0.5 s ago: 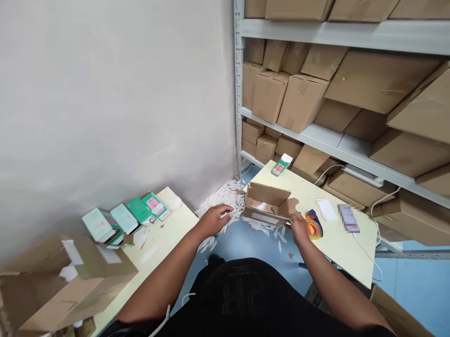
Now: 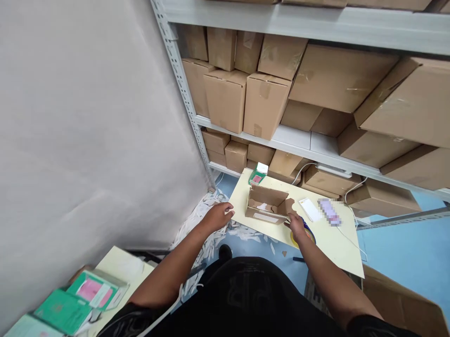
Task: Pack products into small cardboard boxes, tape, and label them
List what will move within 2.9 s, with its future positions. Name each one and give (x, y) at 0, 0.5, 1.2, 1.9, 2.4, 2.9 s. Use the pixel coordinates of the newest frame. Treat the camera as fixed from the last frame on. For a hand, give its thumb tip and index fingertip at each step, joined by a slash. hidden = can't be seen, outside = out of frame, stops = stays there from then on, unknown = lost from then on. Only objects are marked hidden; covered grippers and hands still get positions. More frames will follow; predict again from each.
small brown cardboard box: (265, 220) (269, 202) (269, 202) (269, 207) (267, 207) (266, 209)
green and pink product box: (258, 174) (258, 168) (270, 178) (269, 206) (267, 203) (265, 208)
white crumpled packing paper: (259, 221) (264, 206) (264, 206) hidden hidden hidden
left hand: (233, 212)/(234, 210) (271, 172)/(262, 164) (259, 167)/(253, 166) (254, 203)/(255, 200) (250, 208)/(252, 200) (247, 208)/(244, 199)

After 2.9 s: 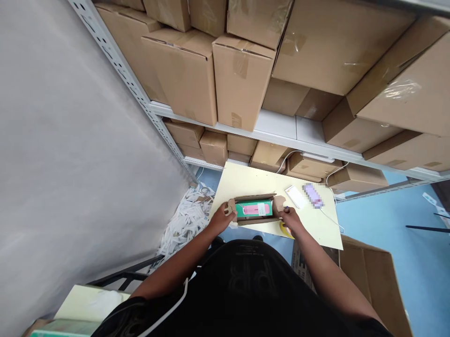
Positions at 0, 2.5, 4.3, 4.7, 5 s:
small brown cardboard box: (255, 210) outside outside (234, 282) (257, 243)
green and pink product box: (254, 210) outside outside (242, 274) (263, 240)
white crumpled packing paper wad: hidden hidden outside (218, 286) (245, 243)
right hand: (279, 212)/(285, 211) outside unknown

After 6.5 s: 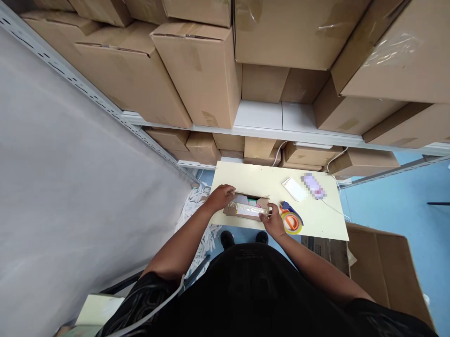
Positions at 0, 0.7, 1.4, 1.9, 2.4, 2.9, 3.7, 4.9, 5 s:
small brown cardboard box: (247, 207) (247, 207) (246, 208) (236, 209) (237, 209) (240, 207) (243, 206) stops
tape dispenser with yellow tape roll: (290, 219) (288, 218) (260, 200) (239, 200) (237, 202) (241, 204) (247, 203) (288, 220) (287, 216)
left hand: (233, 193)/(236, 190) (233, 208)/(239, 205) (234, 192)/(237, 198) (231, 196)/(231, 200) (226, 199)/(228, 200) (223, 201)/(223, 202) (236, 216)/(233, 197) (235, 216)/(223, 193) (233, 218)/(223, 199)
right hand: (262, 213)/(267, 205) (291, 217)/(293, 212) (267, 206)/(265, 193) (250, 206)/(246, 194) (249, 209)/(242, 195) (255, 209)/(248, 198) (261, 210)/(250, 195) (293, 221)/(289, 212) (290, 215)/(288, 209)

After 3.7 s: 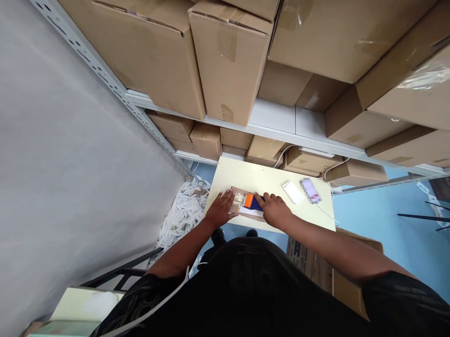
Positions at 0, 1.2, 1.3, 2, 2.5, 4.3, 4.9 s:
tape dispenser with yellow tape roll: (253, 202) (286, 221) (285, 217) (289, 214) (289, 214) (261, 242) (263, 212)
left hand: (238, 214)/(236, 194) (236, 214)/(227, 190) (234, 215)/(224, 195) (234, 212)/(230, 202) (233, 198)/(231, 201) (269, 202)/(269, 200) (237, 223)/(243, 199)
right hand: (266, 210)/(256, 194) (290, 222)/(287, 213) (287, 217)/(285, 210) (267, 215)/(269, 204) (268, 199)/(264, 202) (265, 246)/(266, 234) (266, 217)/(265, 209)

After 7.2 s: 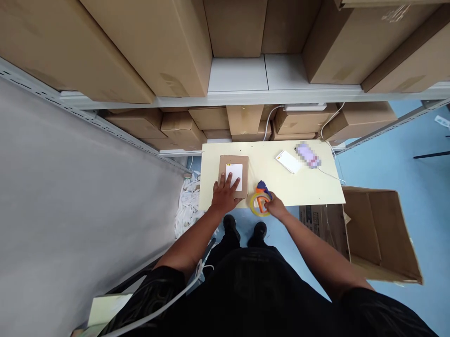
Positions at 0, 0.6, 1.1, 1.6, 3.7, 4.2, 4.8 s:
tape dispenser with yellow tape roll: (260, 200) (254, 182) (254, 218) (248, 214) (258, 68) stops
right hand: (265, 206)/(264, 194) (259, 187)/(257, 178) (262, 218)/(254, 206) (255, 214)/(250, 203) (249, 195)/(248, 182) (254, 182)/(255, 174) (274, 195)/(273, 192)

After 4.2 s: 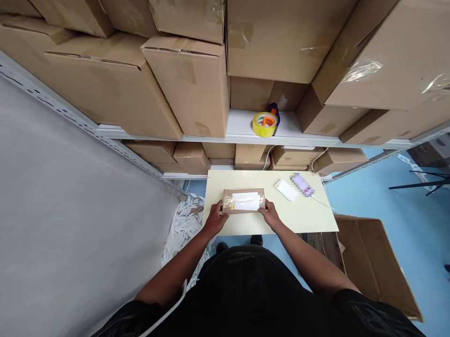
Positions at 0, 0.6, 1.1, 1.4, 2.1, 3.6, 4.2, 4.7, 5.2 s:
white label sheet: (285, 190) (285, 190) (290, 187) (287, 187) (287, 186) (274, 166) (303, 167) (264, 198) (257, 202)
left hand: (227, 213)/(222, 200) (265, 205)/(266, 203) (286, 184)/(282, 180) (295, 198)/(290, 191) (295, 197)/(292, 194) (271, 165)/(269, 172) (293, 183)/(286, 185) (247, 225)/(246, 226) (236, 230)/(235, 232)
right hand: (260, 208)/(259, 200) (277, 221)/(275, 219) (303, 217)/(299, 216) (305, 214)/(301, 214) (303, 212)/(299, 212) (284, 187)/(285, 176) (297, 182)/(295, 187) (254, 222)/(254, 226) (246, 226)/(247, 232)

